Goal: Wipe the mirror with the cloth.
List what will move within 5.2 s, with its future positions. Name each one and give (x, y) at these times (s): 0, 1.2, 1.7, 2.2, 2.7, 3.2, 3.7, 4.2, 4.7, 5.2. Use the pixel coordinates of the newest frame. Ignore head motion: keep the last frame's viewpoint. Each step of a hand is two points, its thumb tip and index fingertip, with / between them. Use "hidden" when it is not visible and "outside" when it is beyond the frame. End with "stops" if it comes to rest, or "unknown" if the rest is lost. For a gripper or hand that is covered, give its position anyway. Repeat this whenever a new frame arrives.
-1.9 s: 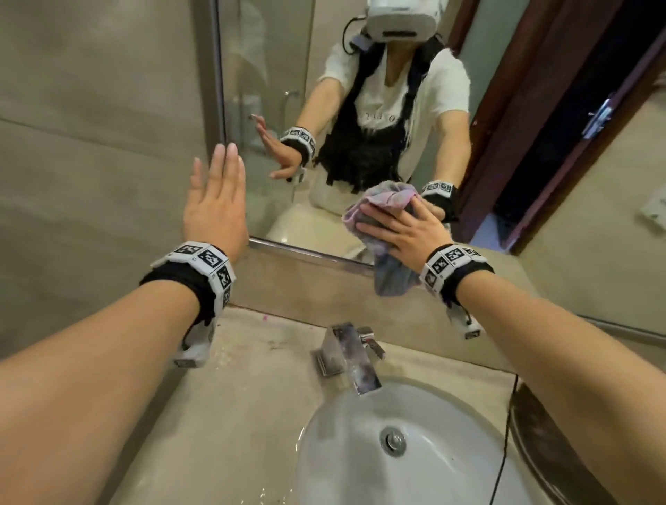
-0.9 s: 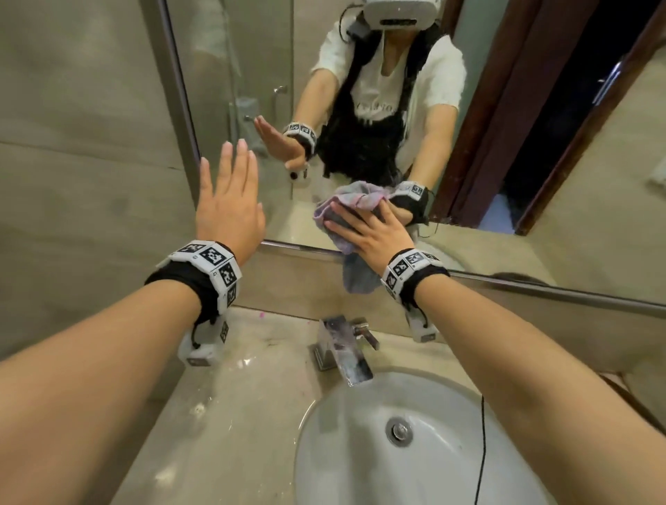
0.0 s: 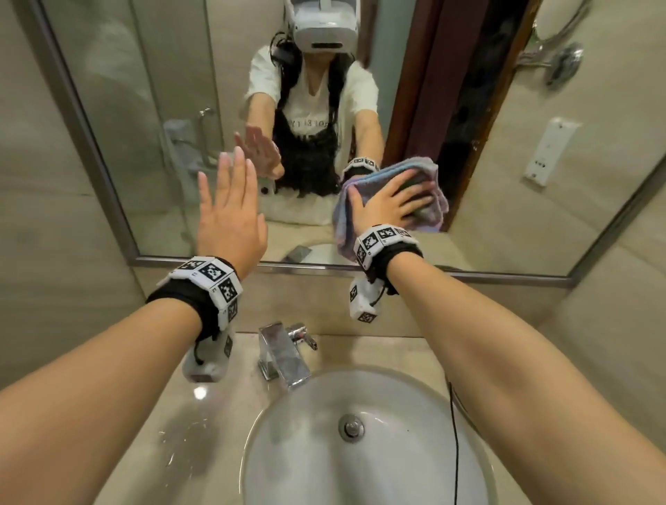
pink and blue cloth: (391, 200) outside outside outside outside outside (299, 158) (504, 229) (606, 149) (543, 176)
left hand: (259, 216)/(246, 160) outside outside outside outside (121, 34)/outside (218, 163)/(187, 114) (421, 183)/(410, 142) (484, 150)/(481, 99) (474, 109)/(468, 53)
right hand: (348, 185)/(414, 175) outside outside outside outside outside (272, 191)/(267, 129) (475, 261)/(482, 210) (553, 159)/(622, 101) (510, 197)/(528, 137)

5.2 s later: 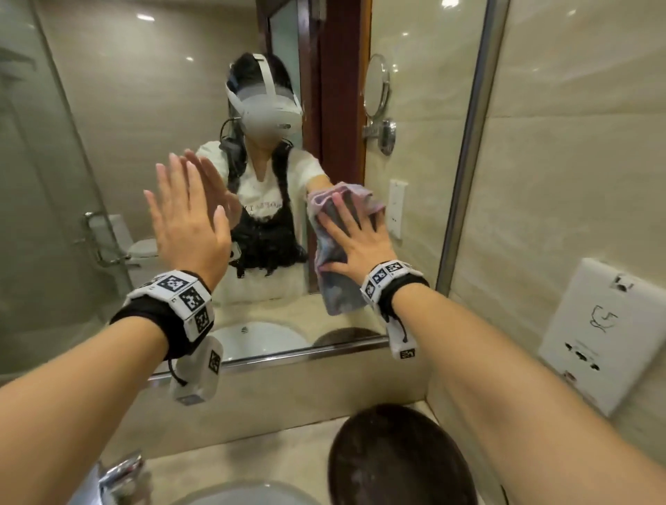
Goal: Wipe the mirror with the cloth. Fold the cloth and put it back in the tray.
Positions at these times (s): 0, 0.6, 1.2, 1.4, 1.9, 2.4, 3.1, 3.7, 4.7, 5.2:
pink and blue cloth: (344, 245) (292, 143) (393, 83) (403, 77) (294, 16) outside outside (380, 69) (243, 338) outside
left hand: (217, 205)/(184, 160) (223, 153)/(189, 109) (233, 119)/(200, 69) (237, 102)/(200, 48) (193, 23)/outside outside outside (197, 12)/outside (213, 269)/(230, 245) (243, 412)/(264, 404)
right hand: (320, 270)/(319, 212) (262, 177)/(258, 97) (361, 59)/(425, 11) (384, 31)/(456, 11) (264, 55)/outside outside outside (365, 29)/outside (279, 269)/(274, 220) (305, 504)/(298, 486)

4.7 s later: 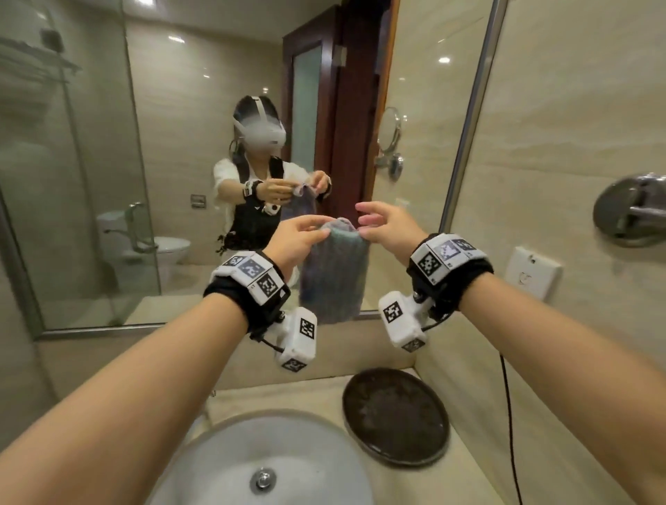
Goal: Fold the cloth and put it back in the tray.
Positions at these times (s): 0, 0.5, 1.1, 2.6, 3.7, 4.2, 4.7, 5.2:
pink and blue cloth: (334, 271) (359, 342) (456, 429) outside outside outside outside outside
left hand: (328, 230)/(333, 220) (350, 292)/(363, 286) (454, 375)/(447, 369) outside outside/(401, 499) outside outside outside
right hand: (360, 234)/(355, 210) (380, 329)/(374, 328) (445, 343)/(453, 365) outside outside outside outside outside

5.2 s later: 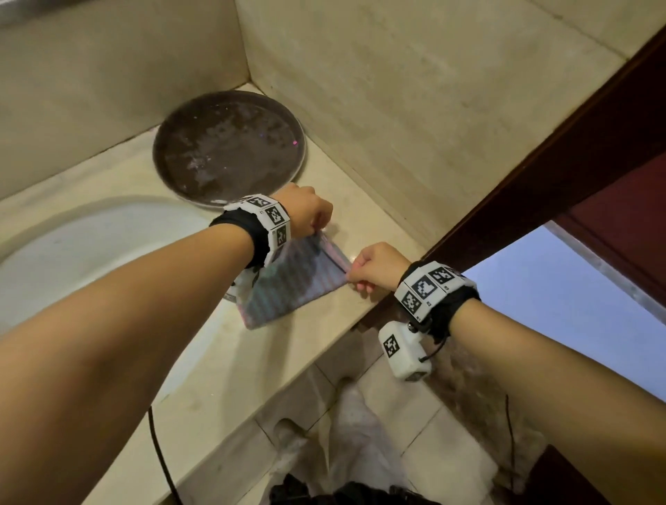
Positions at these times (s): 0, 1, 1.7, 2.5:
pink and blue cloth: (291, 279) (267, 283) (227, 194) (233, 153)
left hand: (316, 227)/(325, 224) (222, 263)/(230, 256) (196, 196)/(192, 191) (231, 182)/(222, 183)
right hand: (351, 280)/(355, 279) (276, 253)/(281, 254) (241, 158)/(239, 155) (273, 156)/(264, 159)

